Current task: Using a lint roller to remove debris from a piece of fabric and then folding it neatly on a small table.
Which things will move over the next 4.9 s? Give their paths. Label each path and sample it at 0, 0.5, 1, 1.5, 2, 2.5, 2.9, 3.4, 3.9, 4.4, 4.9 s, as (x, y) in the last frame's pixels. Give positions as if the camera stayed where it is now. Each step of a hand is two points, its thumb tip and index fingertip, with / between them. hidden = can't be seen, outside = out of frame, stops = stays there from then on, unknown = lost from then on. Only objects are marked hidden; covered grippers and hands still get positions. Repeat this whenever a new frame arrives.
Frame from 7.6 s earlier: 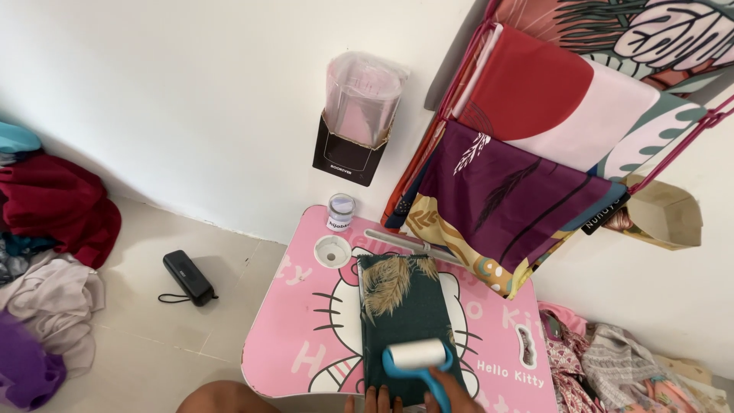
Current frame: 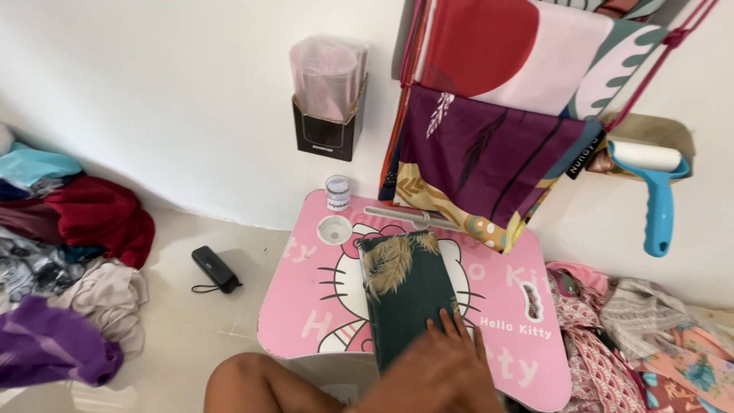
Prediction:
dark green leaf-print fabric: (415, 307) (418, 320) (414, 324) (409, 335) (413, 331) (415, 303) (412, 302) (409, 301) stops
left hand: outside/(446, 386) (366, 385)/(397, 323) (365, 359)/(387, 318) (368, 368)/(385, 334) (369, 337)/(382, 322) (380, 294)/(369, 296) (378, 295)/(368, 287) (376, 295)/(365, 288) (372, 295)/(359, 293) (370, 294)/(359, 295) (370, 291)/(355, 285)
right hand: (430, 354)/(429, 320) (482, 359)/(469, 312) (465, 401)/(436, 310) (454, 377)/(435, 339) (458, 357)/(440, 348) (447, 307)/(471, 329) (447, 306)/(463, 324) (443, 301)/(447, 305) (445, 299)/(449, 302) (446, 305)/(452, 301) (443, 301)/(460, 298)

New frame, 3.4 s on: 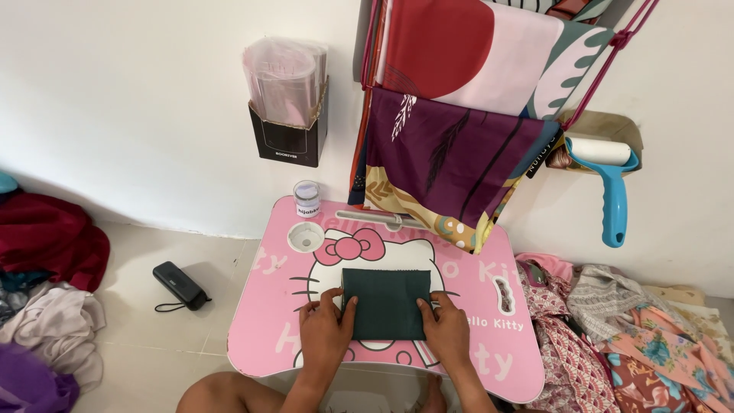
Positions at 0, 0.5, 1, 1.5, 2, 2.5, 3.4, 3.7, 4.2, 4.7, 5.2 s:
dark green leaf-print fabric: (387, 304) (385, 305) (385, 304) (384, 302) (380, 298) (380, 298) (367, 299) (364, 300) (364, 301) (361, 300) (358, 306)
left hand: (353, 301)/(342, 294) (349, 301)/(336, 300) (347, 300)/(336, 301) (347, 297)/(331, 292) (377, 298)/(366, 271) (377, 299)/(362, 268) (416, 331)/(409, 288) (429, 335)/(412, 290) (428, 347)/(412, 294) (421, 382)/(415, 306) (416, 390)/(414, 314)
right hand: (421, 301)/(425, 305) (422, 299)/(426, 302) (424, 305)/(429, 300) (421, 301)/(437, 296) (386, 298)/(390, 273) (386, 299)/(404, 269) (447, 329)/(455, 309) (445, 329)/(455, 308) (443, 331)/(452, 311) stops

